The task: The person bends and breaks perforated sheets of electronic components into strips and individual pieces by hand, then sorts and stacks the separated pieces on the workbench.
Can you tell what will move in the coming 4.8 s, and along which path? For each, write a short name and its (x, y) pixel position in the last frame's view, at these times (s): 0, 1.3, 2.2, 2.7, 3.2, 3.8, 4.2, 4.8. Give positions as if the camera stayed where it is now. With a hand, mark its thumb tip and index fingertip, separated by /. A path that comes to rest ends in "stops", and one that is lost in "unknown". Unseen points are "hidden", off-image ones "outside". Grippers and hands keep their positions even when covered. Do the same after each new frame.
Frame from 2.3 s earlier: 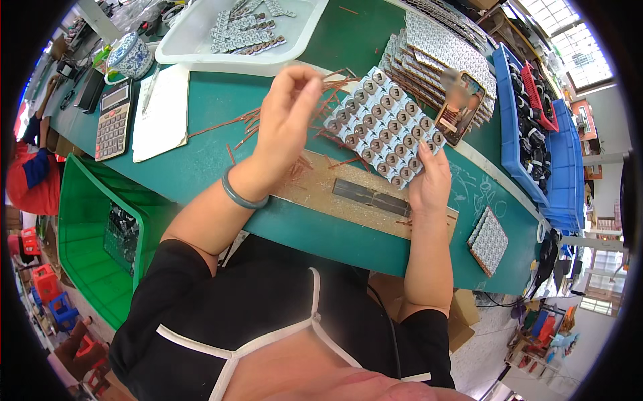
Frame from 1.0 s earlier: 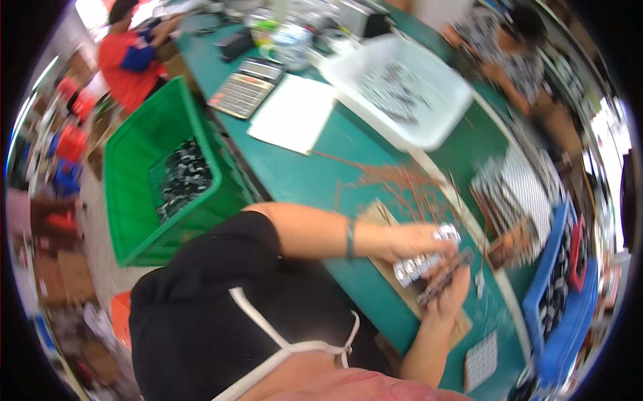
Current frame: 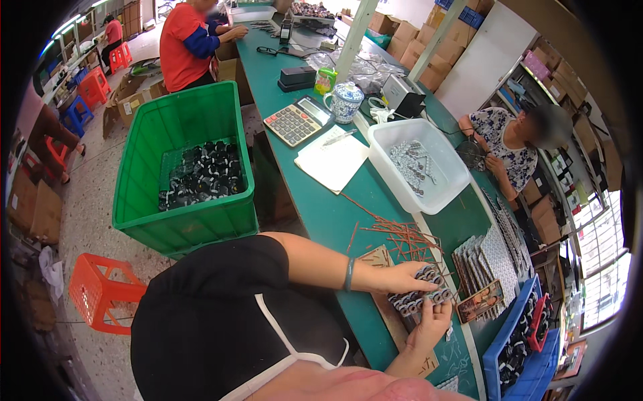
perforated circuit board sheet: (420, 292) (373, 325) (372, 327) (373, 329) (375, 336) (394, 304) (394, 295) (447, 162)
left hand: (436, 287)/(436, 283) (363, 329)/(398, 314) (357, 319)/(393, 308) (359, 324)/(393, 316) (358, 331)/(380, 324) (401, 286)/(404, 311) (401, 278)/(406, 305) (441, 176)/(449, 153)
right hand: (427, 300)/(441, 289) (369, 337)/(391, 317) (367, 345)/(389, 334) (368, 344)/(392, 332) (367, 345)/(392, 331) (395, 357)/(425, 351) (399, 357)/(424, 350) (398, 358)/(418, 356)

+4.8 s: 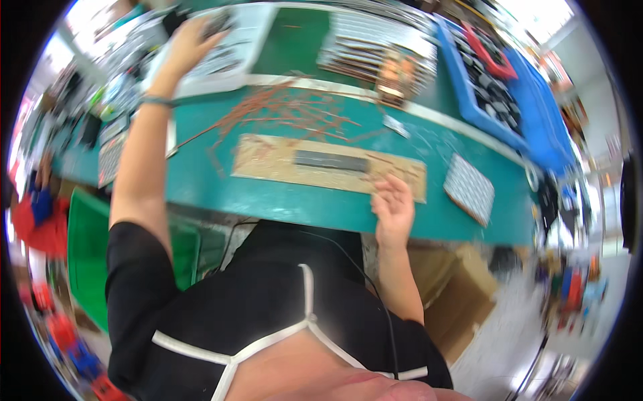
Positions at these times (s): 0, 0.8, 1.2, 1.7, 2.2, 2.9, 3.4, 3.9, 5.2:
perforated circuit board sheet: (470, 187) (470, 187) (452, 140) (345, 128) (348, 131) (364, 92) (369, 152) (343, 133) (418, 102)
left hand: (223, 35)/(212, 15) (258, 132)/(257, 118) (323, 157)/(324, 129) (303, 135)/(302, 127) (303, 137)/(302, 128) (324, 160)/(324, 153) (327, 158)/(342, 120) (311, 143)/(310, 130) (301, 166)/(303, 156)
right hand: (373, 199)/(389, 177) (478, 197)/(492, 202) (480, 155)/(481, 145) (364, 141)/(371, 127) (365, 150)/(372, 140) (384, 112)/(389, 97) (381, 155)/(383, 136) (373, 147)/(398, 105) (416, 138)/(420, 132)

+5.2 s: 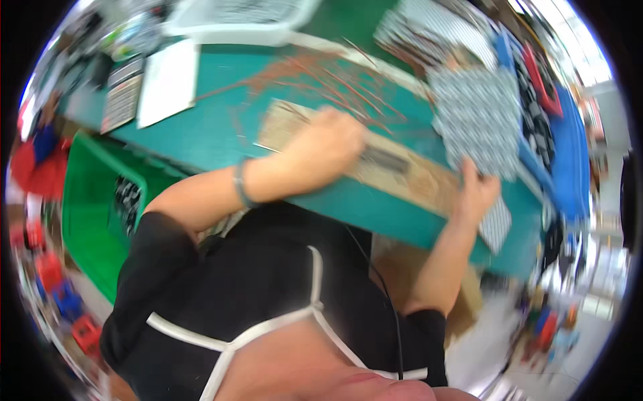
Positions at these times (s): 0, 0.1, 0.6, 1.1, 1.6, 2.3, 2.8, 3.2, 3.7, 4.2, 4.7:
perforated circuit board sheet: (476, 120) (498, 111) (418, 92) (397, 98) (401, 103) (405, 105) (405, 106) (406, 109) (403, 114) (402, 117) (397, 112)
left hand: (343, 154)/(347, 143) (353, 151)/(352, 142) (376, 79)/(384, 68) (353, 82)/(364, 86) (354, 84)/(367, 87) (352, 84)/(368, 85) (349, 84)/(366, 84) (350, 85)/(366, 85) (353, 86)/(369, 90) (354, 87)/(368, 92) (353, 80)/(364, 90)
right hand: (465, 159)/(470, 153) (482, 143)/(486, 140) (439, 125)/(441, 107) (445, 122)/(441, 107) (451, 128)/(444, 109) (453, 132)/(445, 112) (452, 132)/(444, 109) (451, 140)/(440, 113) (441, 151)/(432, 119) (442, 149)/(431, 115) (440, 143)/(432, 112)

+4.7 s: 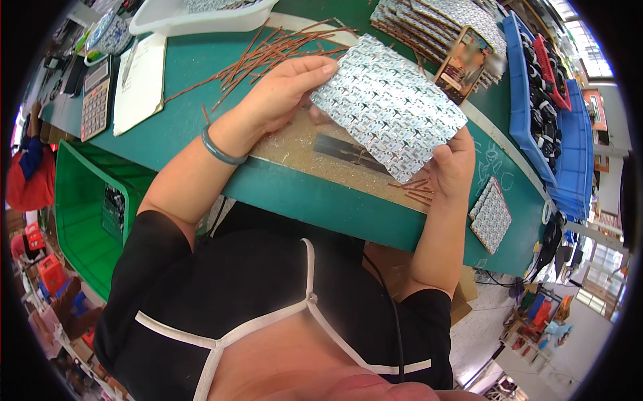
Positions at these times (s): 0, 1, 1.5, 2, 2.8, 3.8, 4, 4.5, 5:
perforated circuit board sheet: (388, 106) (367, 100) (369, 99) (365, 111) (374, 114) (373, 109) (362, 141) stops
left hand: (333, 67)/(348, 78) (323, 47)/(343, 48) (327, 48)/(345, 53) (330, 65)/(344, 72) (333, 68)/(348, 73) (346, 80)/(346, 43) (346, 111)/(370, 77) (341, 112)/(363, 104) (341, 99)/(360, 96)
right hand: (439, 149)/(432, 105) (398, 155)/(404, 114) (393, 157)/(401, 118) (362, 182)/(385, 151) (374, 180)/(391, 145) (383, 168)/(395, 140) (376, 170)/(388, 146) (377, 169)/(388, 145) (379, 161)/(381, 138)

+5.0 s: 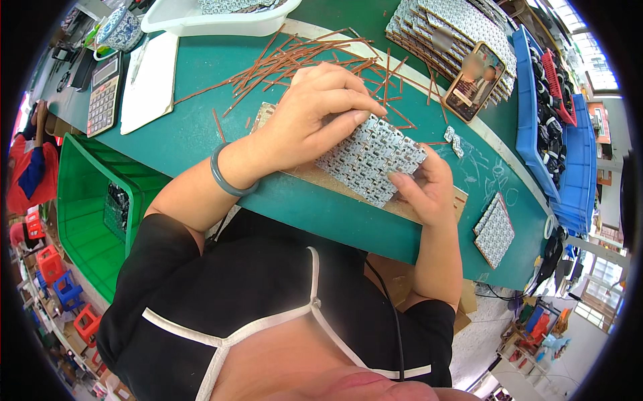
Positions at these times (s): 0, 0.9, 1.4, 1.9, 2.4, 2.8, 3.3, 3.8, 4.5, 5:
perforated circuit board sheet: (370, 158) (370, 135) (378, 124) (376, 118) (374, 116) (376, 114) (379, 117) (383, 136) (396, 78) (387, 138)
left hand: (357, 114)/(375, 112) (338, 61)/(360, 70) (327, 54)/(355, 70) (327, 55)/(356, 67) (325, 54)/(355, 66) (321, 51)/(357, 66) (327, 55)/(358, 69) (342, 65)/(371, 78) (356, 102)/(360, 67) (358, 130)/(372, 113)
right hand: (391, 177)/(393, 154) (418, 158)/(413, 124) (434, 146)/(425, 119) (424, 149)/(422, 118) (410, 160)/(417, 117) (414, 158)/(422, 118) (415, 152)/(421, 119) (416, 172)/(417, 159) (444, 144)/(426, 107) (419, 161)/(404, 127)

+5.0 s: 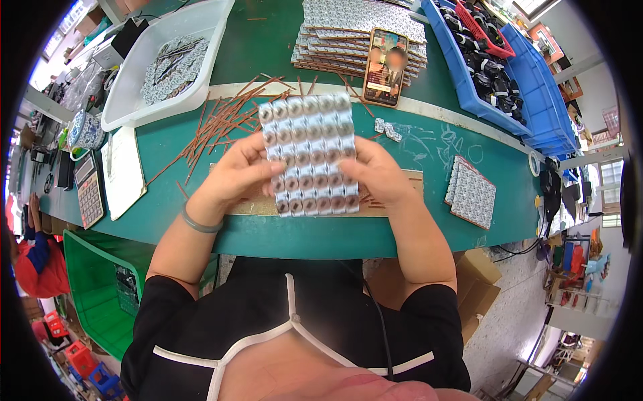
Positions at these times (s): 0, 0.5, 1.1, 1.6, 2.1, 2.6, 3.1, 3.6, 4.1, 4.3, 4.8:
perforated circuit board sheet: (309, 154) (321, 138) (311, 150) (300, 182) (299, 213) (284, 230) (280, 239) (267, 229) (269, 233) (289, 238) (302, 238)
left hand: (280, 158)/(291, 139) (247, 113)/(278, 118) (263, 123)/(292, 124) (262, 153)/(283, 147) (256, 187)/(289, 174) (267, 199)/(286, 196) (267, 225)/(287, 207) (267, 207)/(274, 194) (263, 234)/(256, 186) (284, 253)/(277, 204) (291, 251)/(297, 208)
right hand: (342, 162)/(324, 139) (345, 150)/(343, 128) (338, 158)/(332, 133) (316, 186)/(311, 158) (304, 218)/(303, 189) (311, 205)/(305, 209) (311, 199)/(297, 216) (281, 219)/(277, 205) (282, 254)/(272, 215) (308, 248)/(291, 219) (318, 249)/(316, 220)

